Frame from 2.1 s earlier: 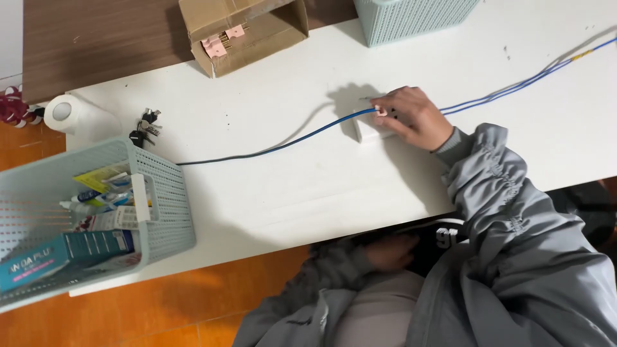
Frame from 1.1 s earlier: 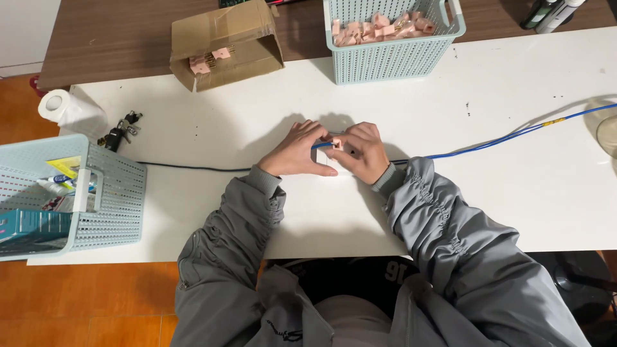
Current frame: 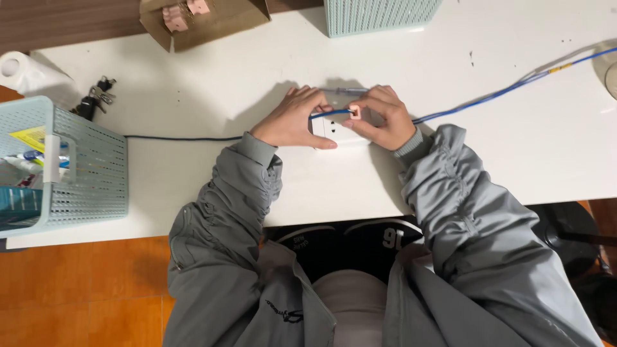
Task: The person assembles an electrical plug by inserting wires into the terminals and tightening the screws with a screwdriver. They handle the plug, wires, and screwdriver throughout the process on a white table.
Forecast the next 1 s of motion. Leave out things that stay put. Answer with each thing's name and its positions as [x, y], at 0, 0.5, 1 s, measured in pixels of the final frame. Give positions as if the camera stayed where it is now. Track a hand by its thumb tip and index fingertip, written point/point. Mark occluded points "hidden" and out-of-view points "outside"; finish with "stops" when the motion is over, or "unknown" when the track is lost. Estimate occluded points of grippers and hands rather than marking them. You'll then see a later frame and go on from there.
left hand: [334, 148]/[325, 115] [335, 148]/[328, 113] [437, 284]/[427, 256]

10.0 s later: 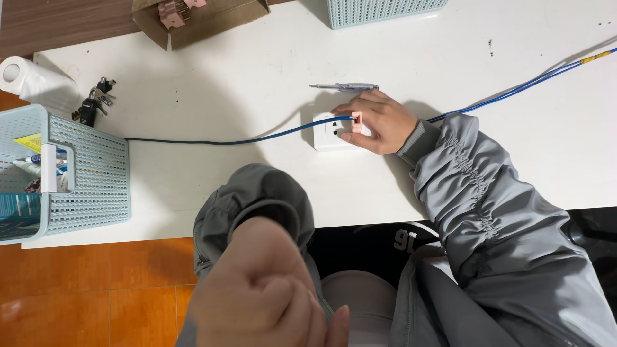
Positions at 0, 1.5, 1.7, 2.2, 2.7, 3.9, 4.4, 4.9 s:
right hand: [340, 136]/[337, 111] [345, 134]/[345, 115] [345, 132]/[345, 116] [346, 132]/[349, 116] [346, 131]/[349, 116] [347, 131]/[350, 116] [347, 127]/[352, 116] [348, 131]/[350, 104]

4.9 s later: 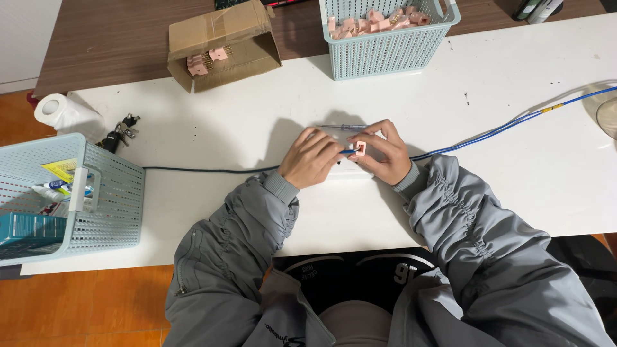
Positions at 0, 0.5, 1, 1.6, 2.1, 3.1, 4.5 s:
pink plug with blue cable: [360, 148] [311, 103] [303, 104] [298, 101] [336, 126] [335, 150] [340, 149]
white socket box with blue wires: [347, 164] [346, 160] [369, 98] [366, 92] stops
clear-handled tester screwdriver: [344, 126] [344, 126] [344, 126] [344, 126] [360, 120] [353, 140] [345, 131]
left hand: [344, 160]/[343, 149] [292, 117]/[299, 112] [285, 113]/[289, 108] [281, 109]/[285, 107] [317, 126]/[318, 125] [338, 157]/[334, 143] [346, 154]/[334, 146]
right hand: [350, 158]/[351, 136] [346, 177]/[345, 140] [366, 117]/[376, 85] [352, 134]/[356, 119] [355, 133]/[350, 134] [353, 148]/[347, 127] [341, 136]/[344, 116]

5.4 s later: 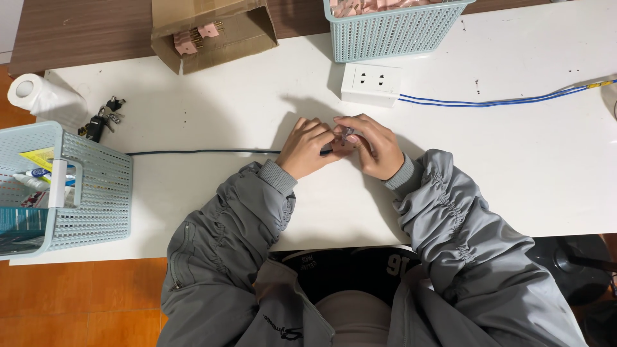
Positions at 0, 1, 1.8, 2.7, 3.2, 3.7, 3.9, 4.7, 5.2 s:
pink plug with blue cable: [340, 145] [342, 145] [341, 150] [343, 148] [344, 148] [342, 149] [346, 142] [303, 105] [303, 108]
clear-handled tester screwdriver: [346, 133] [351, 134] [347, 138] [352, 135] [352, 130] [350, 134] [369, 123] [387, 142] [370, 136]
left hand: [347, 153]/[333, 143] [350, 151]/[338, 140] [349, 159]/[337, 144] [349, 154]/[340, 142] [346, 155]/[338, 144] [348, 156]/[338, 145] [345, 149]/[336, 143] [294, 98]/[302, 94] [293, 99]/[302, 95]
right hand: [345, 135]/[337, 122] [342, 139]/[341, 122] [346, 137]/[339, 123] [345, 139]/[343, 121] [348, 137]/[343, 119] [346, 137]/[344, 118] [369, 123]/[366, 106] [354, 155]/[344, 150] [340, 140]/[331, 131]

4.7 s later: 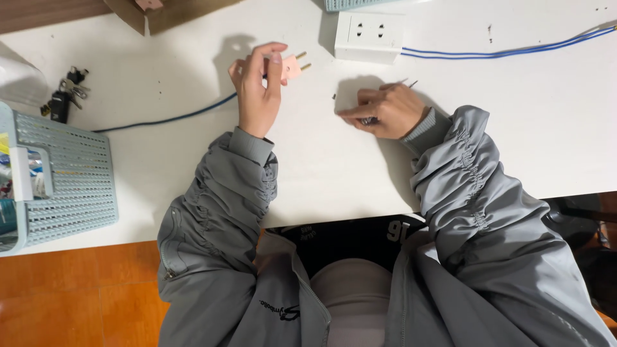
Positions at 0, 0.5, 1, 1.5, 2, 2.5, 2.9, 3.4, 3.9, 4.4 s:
pink plug with blue cable: [290, 67] [290, 71] [317, 94] [333, 115] [331, 121] [335, 119] [334, 118] [337, 117] stops
clear-handled tester screwdriver: [386, 106] [367, 100] [394, 73] [376, 104] [379, 103] [396, 88] [374, 70] [360, 83] [361, 86] [356, 92]
pink plug cover: hidden hidden hidden hidden [336, 119] [354, 99] [342, 101] [342, 101] hidden hidden
left hand: [279, 59]/[288, 54] [277, 60]/[287, 56] [310, 82]/[316, 77] [331, 112]/[332, 93] [333, 132]/[333, 92] [336, 127]/[333, 112] [338, 126]/[335, 112] [340, 126]/[338, 115] [342, 123]/[333, 114] [341, 122]/[335, 108]
right hand: [349, 122]/[339, 117] [333, 106]/[324, 96] [363, 82]/[361, 71] [334, 126]/[337, 104] [341, 122]/[341, 100] [357, 100]/[361, 78] [363, 77]/[356, 59] [363, 83]/[369, 45] [366, 86]/[363, 52] [361, 93]/[352, 61]

